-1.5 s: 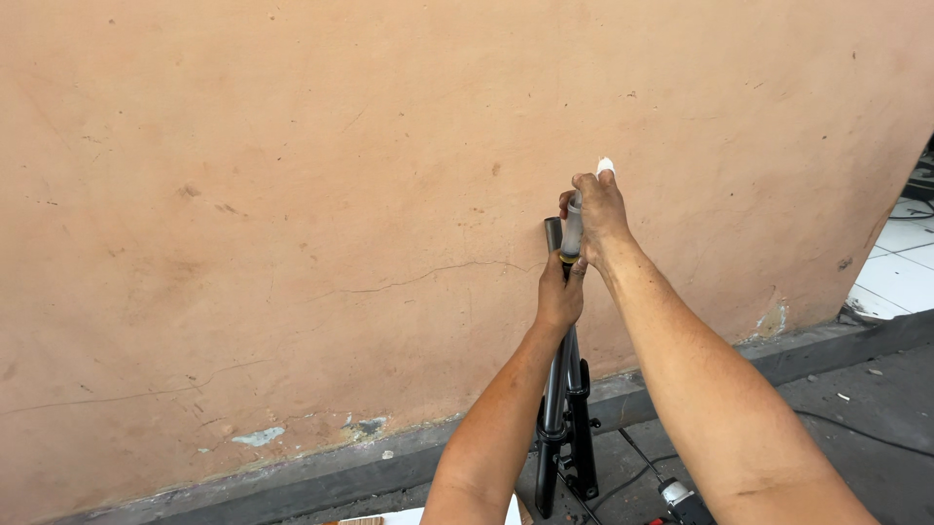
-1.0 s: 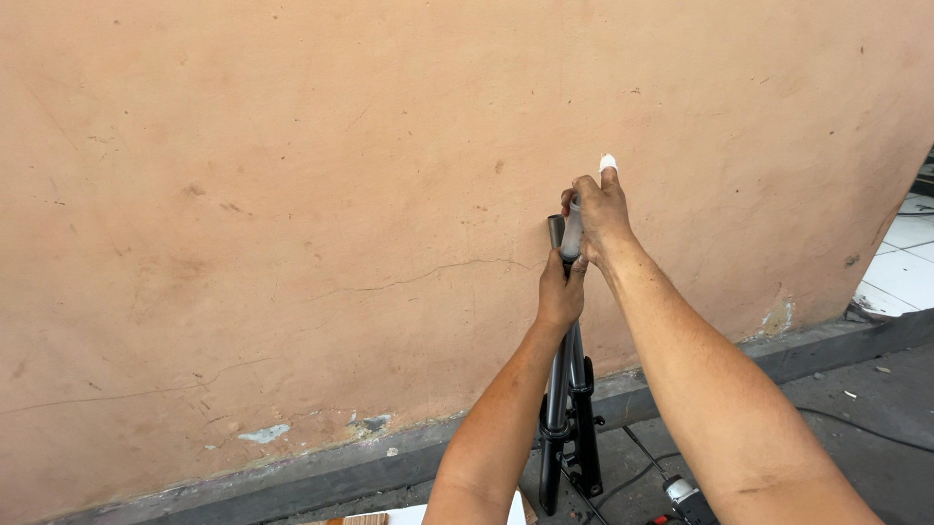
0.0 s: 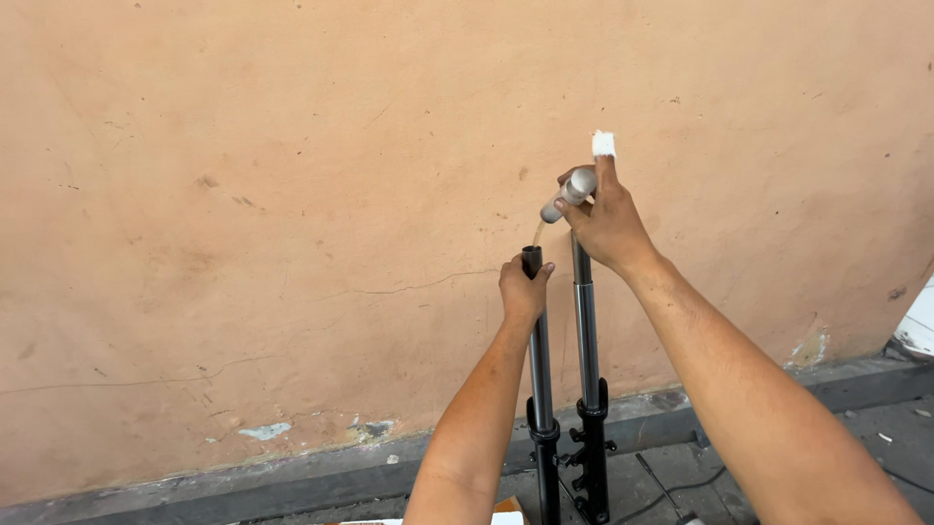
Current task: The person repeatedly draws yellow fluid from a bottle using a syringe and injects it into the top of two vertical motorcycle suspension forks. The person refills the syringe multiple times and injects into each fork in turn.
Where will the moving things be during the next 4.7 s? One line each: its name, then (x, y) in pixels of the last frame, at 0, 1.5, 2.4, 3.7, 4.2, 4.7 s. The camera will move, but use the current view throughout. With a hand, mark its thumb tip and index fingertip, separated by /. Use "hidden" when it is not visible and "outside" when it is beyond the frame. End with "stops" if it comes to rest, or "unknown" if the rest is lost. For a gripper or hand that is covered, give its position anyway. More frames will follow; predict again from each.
clear plastic syringe with tube: (565, 198) (656, 231) outside outside outside outside
left hand: (550, 265)/(525, 258) (538, 277)/(507, 270) outside outside outside outside
right hand: (563, 206)/(583, 164) (666, 219)/(721, 223) outside outside outside outside

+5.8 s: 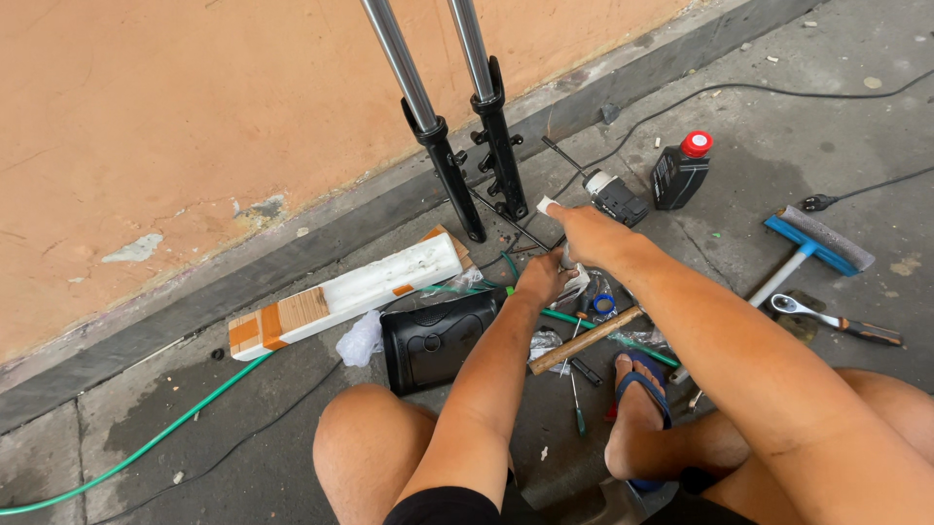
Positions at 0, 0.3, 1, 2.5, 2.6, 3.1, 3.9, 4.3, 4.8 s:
clear plastic syringe with tube: (568, 255) (567, 256) (568, 257) (574, 251) (575, 251) (577, 246) (578, 233) (581, 242) (609, 249)
left hand: (576, 274)/(564, 263) (576, 273)/(565, 262) (578, 274)/(568, 259) (579, 275)/(571, 258) (579, 275)/(571, 258) (580, 271)/(572, 253) (581, 263)/(572, 247) (582, 269)/(573, 252) (587, 269)/(585, 241)
right hand: (576, 260)/(549, 218) (575, 261)/(549, 217) (574, 248)/(551, 214) (579, 254)/(566, 210) (580, 254)/(568, 210) (582, 246)/(573, 200) (582, 234)/(569, 177) (589, 242)/(569, 205) (626, 240)/(608, 222)

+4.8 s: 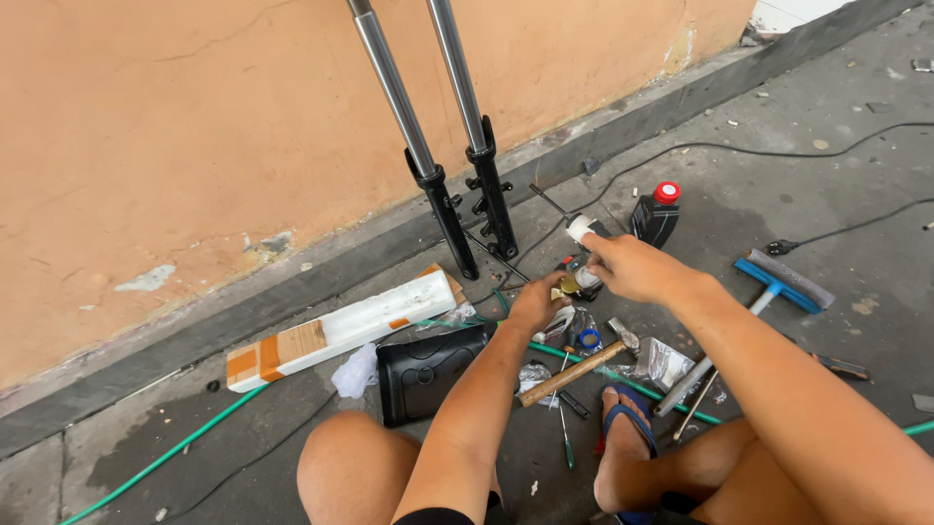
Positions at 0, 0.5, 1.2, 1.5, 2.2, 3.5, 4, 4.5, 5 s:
clear plastic syringe with tube: (584, 277) (594, 281) (654, 271) (669, 270) (690, 203) outside outside outside outside
black and chrome suspension fork: (410, 128) (410, 128) (410, 128) (410, 128) (410, 128) (414, 122) (431, 130) stops
left hand: (569, 301)/(566, 275) (548, 318)/(540, 301) (540, 312)/(531, 295) (534, 303)/(525, 290) (508, 244)/(498, 231) outside outside outside outside
right hand: (597, 269)/(582, 254) (616, 288)/(609, 283) (679, 276)/(682, 273) (701, 275)/(709, 261) (771, 192)/(804, 178) outside outside outside outside

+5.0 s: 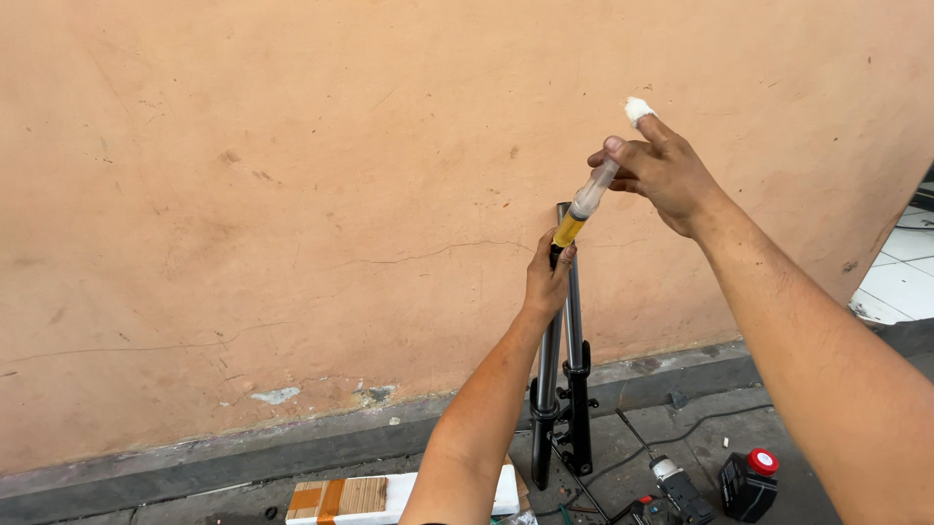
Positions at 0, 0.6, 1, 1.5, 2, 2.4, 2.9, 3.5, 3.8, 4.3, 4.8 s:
clear plastic syringe with tube: (579, 209) (593, 203) (601, 204) (603, 211) (602, 218) (599, 223) (596, 227) (595, 231) (584, 225) (562, 193) (549, 183)
black and chrome suspension fork: (547, 372) (552, 369) (560, 371) (561, 372) (561, 372) (560, 373) (560, 372) (558, 373) (553, 371) (538, 356) (526, 342)
left hand: (572, 241)/(561, 225) (582, 243)/(573, 228) (605, 252)/(581, 230) (607, 253)/(586, 231) (606, 254)/(590, 235) (599, 253)/(583, 239) (600, 252)/(585, 239) (600, 256)/(584, 241) (588, 250)/(574, 236) (557, 257)/(538, 250) (531, 257)/(515, 254)
right hand: (605, 139)/(615, 124) (632, 130)/(616, 165) (635, 125)/(635, 166) (625, 142)/(627, 162) (617, 157)/(618, 166) (614, 168)/(616, 174) (608, 175)/(619, 178) (607, 186)/(618, 184) (598, 180)/(628, 180) (560, 189)/(586, 154) (559, 193)/(575, 161)

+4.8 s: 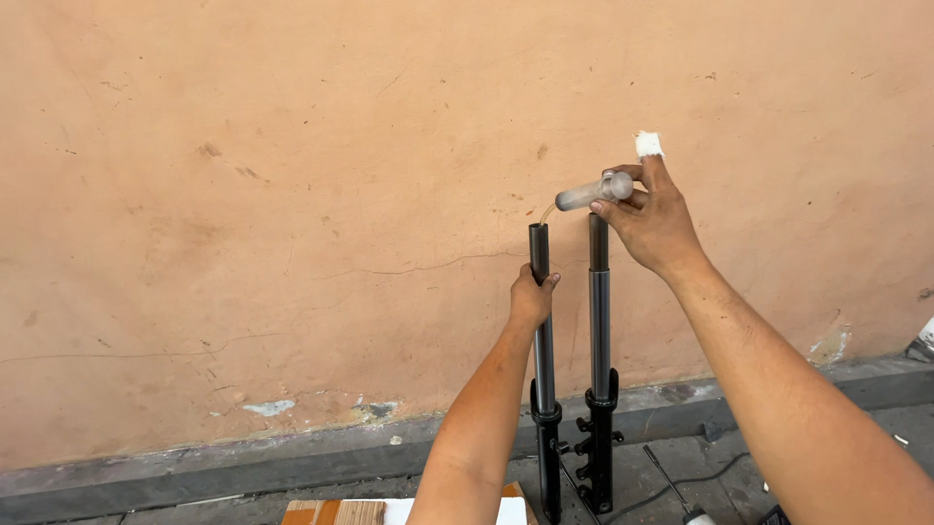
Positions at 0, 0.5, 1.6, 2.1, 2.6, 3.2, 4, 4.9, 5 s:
clear plastic syringe with tube: (587, 194) (598, 183) (674, 191) (707, 225) (843, 467) outside outside outside outside
left hand: (556, 273)/(536, 268) (545, 270)/(524, 265) (548, 288)/(515, 274) (562, 294)/(529, 273) (653, 515)/(627, 481) outside outside outside outside
right hand: (600, 208)/(622, 167) (609, 198)/(640, 174) (693, 191)/(738, 190) (737, 228)/(800, 245) (900, 488)/outside outside outside outside outside

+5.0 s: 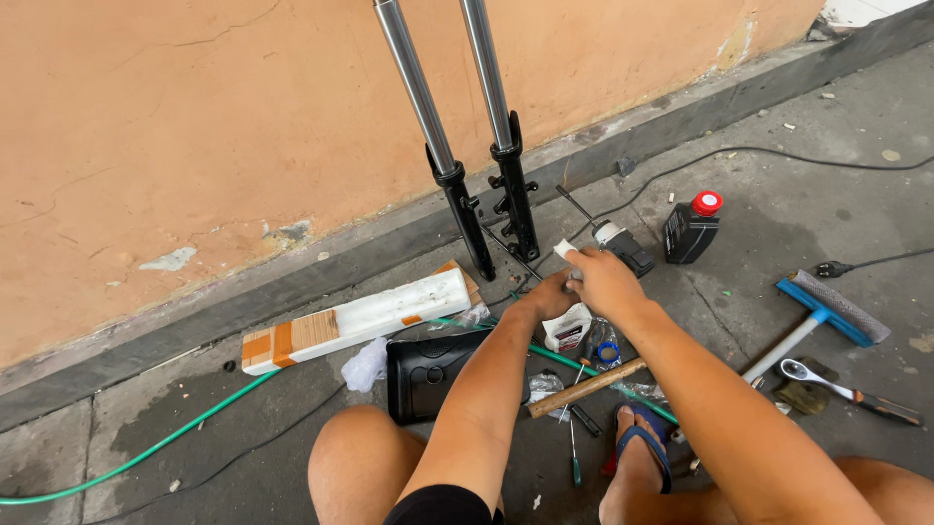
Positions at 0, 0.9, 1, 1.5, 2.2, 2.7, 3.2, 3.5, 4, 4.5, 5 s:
right hand: (572, 284)/(570, 267) (581, 280)/(556, 239) (578, 280)/(554, 238) (575, 286)/(556, 241) (574, 278)/(561, 245) (569, 272)/(568, 243) (569, 268)/(567, 237) (570, 271)/(574, 234) (571, 268)/(577, 226) (569, 267)/(582, 225) (566, 263)/(582, 219)

